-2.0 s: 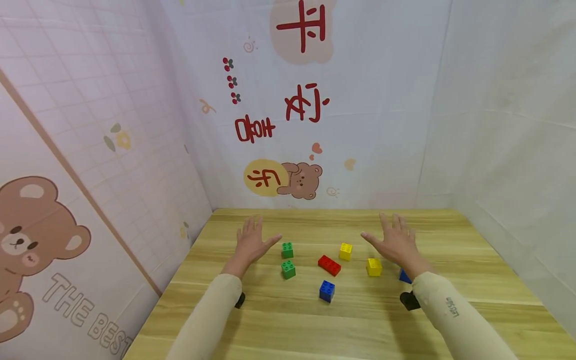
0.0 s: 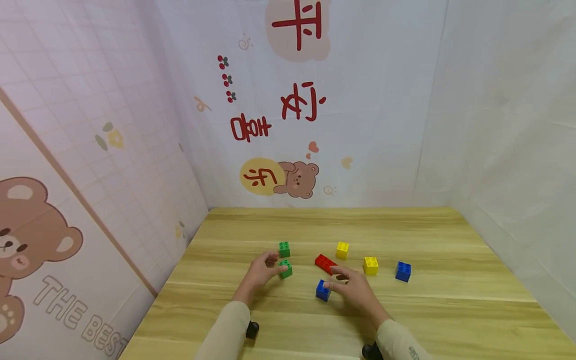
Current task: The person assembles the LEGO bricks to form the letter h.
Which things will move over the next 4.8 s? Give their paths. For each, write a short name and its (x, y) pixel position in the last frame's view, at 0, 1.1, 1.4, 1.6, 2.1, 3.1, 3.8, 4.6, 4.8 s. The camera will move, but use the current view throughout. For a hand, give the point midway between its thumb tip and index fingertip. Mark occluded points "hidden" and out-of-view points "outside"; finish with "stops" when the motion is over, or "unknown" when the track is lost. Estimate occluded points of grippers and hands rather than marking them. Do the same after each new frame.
green square brick: (285, 269) (286, 270) (293, 272) (293, 272) (293, 272) (293, 275) stops
blue square brick: (323, 290) (323, 290) (324, 289) (324, 289) (321, 283) (295, 263) stops
left hand: (282, 263) (285, 272) (292, 274) stops
right hand: (327, 279) (325, 294) (324, 292) (325, 292) (322, 284) (297, 263) stops

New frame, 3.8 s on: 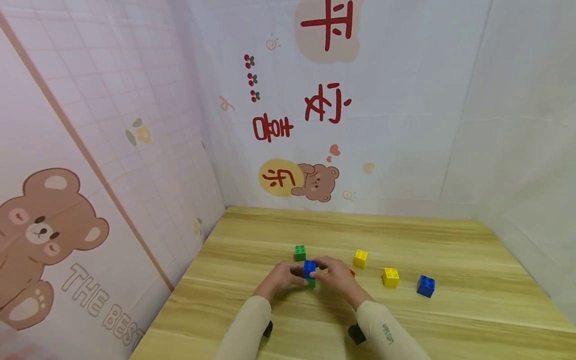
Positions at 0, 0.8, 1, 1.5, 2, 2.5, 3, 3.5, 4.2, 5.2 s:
left hand: (309, 280) (311, 279) (310, 278) (302, 276) (295, 269) (297, 249) (306, 242) (322, 234) (350, 240) (379, 263)
right hand: (310, 270) (312, 269) (313, 270) (323, 271) (339, 270) (366, 265) (381, 263) (397, 260) (420, 263) (435, 282)

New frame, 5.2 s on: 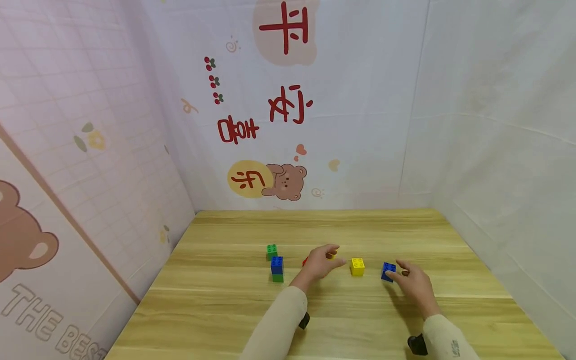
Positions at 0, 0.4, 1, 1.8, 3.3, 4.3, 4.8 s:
yellow square brick: (357, 267) (357, 267) (359, 266) (359, 269) (359, 279) stops
blue square brick: (389, 272) (388, 271) (388, 271) (384, 269) (360, 264) stops
left hand: (344, 255) (353, 261) (357, 264) (358, 271) stops
right hand: (394, 269) (394, 271) (393, 271) (389, 269) (362, 265) stops

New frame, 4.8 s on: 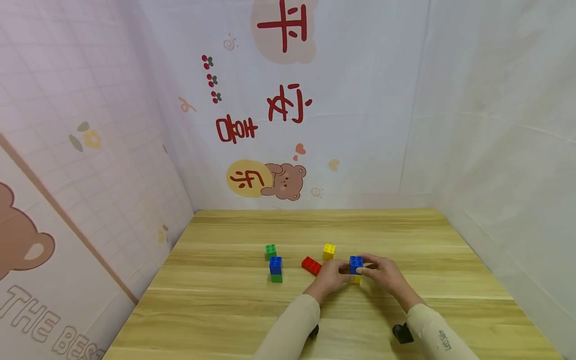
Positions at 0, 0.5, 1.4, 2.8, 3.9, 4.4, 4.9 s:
blue square brick: (356, 265) (355, 266) (349, 268) (344, 268) stops
left hand: (356, 275) (350, 274) (335, 247) (287, 224) (272, 239) (271, 250) (269, 252)
right hand: (359, 265) (359, 265) (353, 267) (330, 241) (311, 260) (314, 265) (316, 268)

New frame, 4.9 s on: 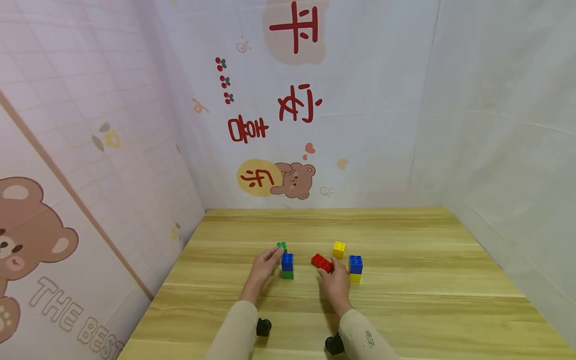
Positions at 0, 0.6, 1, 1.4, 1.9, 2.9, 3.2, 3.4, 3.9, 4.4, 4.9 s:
green square brick: (287, 274) (287, 274) (288, 274) (287, 273) (289, 274) (296, 273) (303, 275) (307, 276) (316, 275) (324, 277) (331, 277)
blue square brick: (287, 262) (287, 262) (287, 262) (286, 262) (288, 261) (295, 261) (302, 262) (307, 263) (316, 262) (325, 264) (332, 264)
long red brick: (322, 263) (321, 263) (321, 263) (319, 263) (317, 264) (318, 241) (329, 237) (336, 236) (346, 240) (354, 244) (351, 248)
left hand: (280, 249) (284, 256) (286, 259) (287, 260) (287, 261) (295, 264) (302, 264) (306, 264) (316, 265) (326, 265) (333, 266)
right hand: (326, 266) (325, 267) (323, 269) (322, 271) (320, 271) (323, 247) (336, 243) (343, 241) (353, 244) (360, 248) (358, 251)

